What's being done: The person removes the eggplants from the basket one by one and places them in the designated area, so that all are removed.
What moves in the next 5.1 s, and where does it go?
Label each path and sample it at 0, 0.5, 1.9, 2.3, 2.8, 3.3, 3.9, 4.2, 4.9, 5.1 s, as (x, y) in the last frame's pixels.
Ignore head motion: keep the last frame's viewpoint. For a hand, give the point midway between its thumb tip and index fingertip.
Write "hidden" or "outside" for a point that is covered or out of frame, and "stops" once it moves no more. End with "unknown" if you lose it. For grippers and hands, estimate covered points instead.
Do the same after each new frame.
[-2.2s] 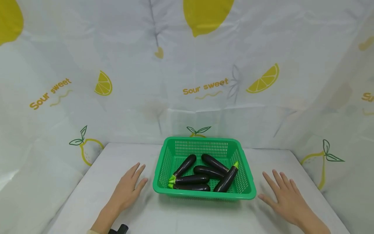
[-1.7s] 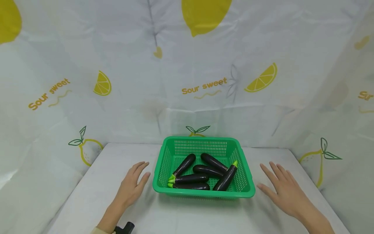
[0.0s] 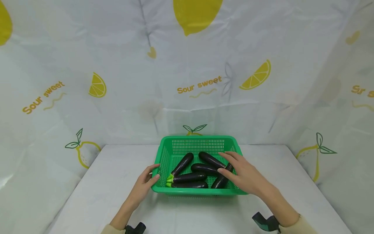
dark purple eggplant: (189, 177) (189, 177) (189, 177) (189, 177) (188, 177) (188, 177) (187, 175) (187, 174) (194, 167) (197, 166)
right hand: (224, 162) (214, 163) (201, 169) (201, 172) (198, 173) (199, 175) (198, 171) (196, 170) (206, 164) (211, 162)

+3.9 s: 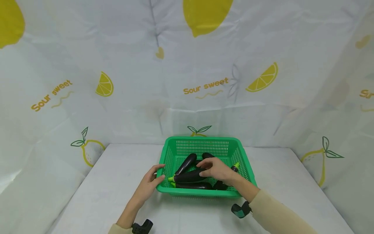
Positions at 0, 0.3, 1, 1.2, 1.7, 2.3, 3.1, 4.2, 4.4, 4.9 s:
dark purple eggplant: (192, 176) (192, 175) (199, 168) (202, 167) (214, 160) (235, 153) (263, 145) (275, 157) (274, 162) (267, 169)
right hand: (203, 172) (201, 171) (211, 165) (216, 163) (231, 158) (254, 151) (283, 146) (292, 157) (288, 162) (283, 166)

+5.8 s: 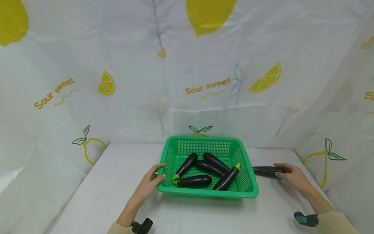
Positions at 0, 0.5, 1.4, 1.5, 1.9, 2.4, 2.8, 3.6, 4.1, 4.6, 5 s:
right hand: (281, 169) (282, 164) (266, 151) (263, 151) (252, 151) (233, 153) (222, 156) (210, 165) (204, 170) (203, 174) (202, 177)

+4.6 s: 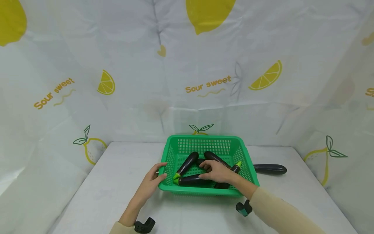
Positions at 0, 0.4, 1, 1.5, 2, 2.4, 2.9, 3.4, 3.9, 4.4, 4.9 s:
dark purple eggplant: (195, 180) (195, 182) (195, 185) (195, 182) (195, 178) (203, 172) (229, 166) (259, 164) (277, 165) (280, 174) (273, 180)
right hand: (204, 172) (203, 176) (204, 181) (203, 179) (207, 172) (218, 166) (248, 161) (280, 162) (296, 164) (298, 173) (288, 177)

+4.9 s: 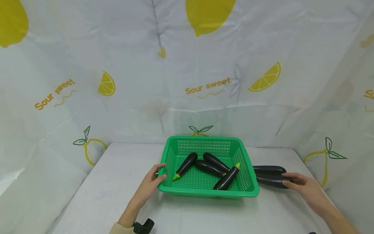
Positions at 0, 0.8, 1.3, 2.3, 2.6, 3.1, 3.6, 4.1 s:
right hand: (288, 179) (283, 180) (288, 177) (268, 152) (255, 145) (235, 137) (216, 134) (204, 138)

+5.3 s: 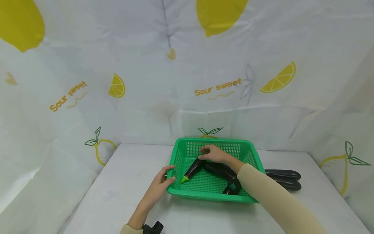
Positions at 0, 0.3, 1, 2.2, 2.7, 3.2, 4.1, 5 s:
dark purple eggplant: (194, 168) (194, 170) (194, 174) (200, 168) (213, 166) (230, 167) (261, 173) (298, 177)
right hand: (203, 155) (202, 158) (200, 161) (211, 160) (224, 157) (246, 159) (282, 170) (321, 177)

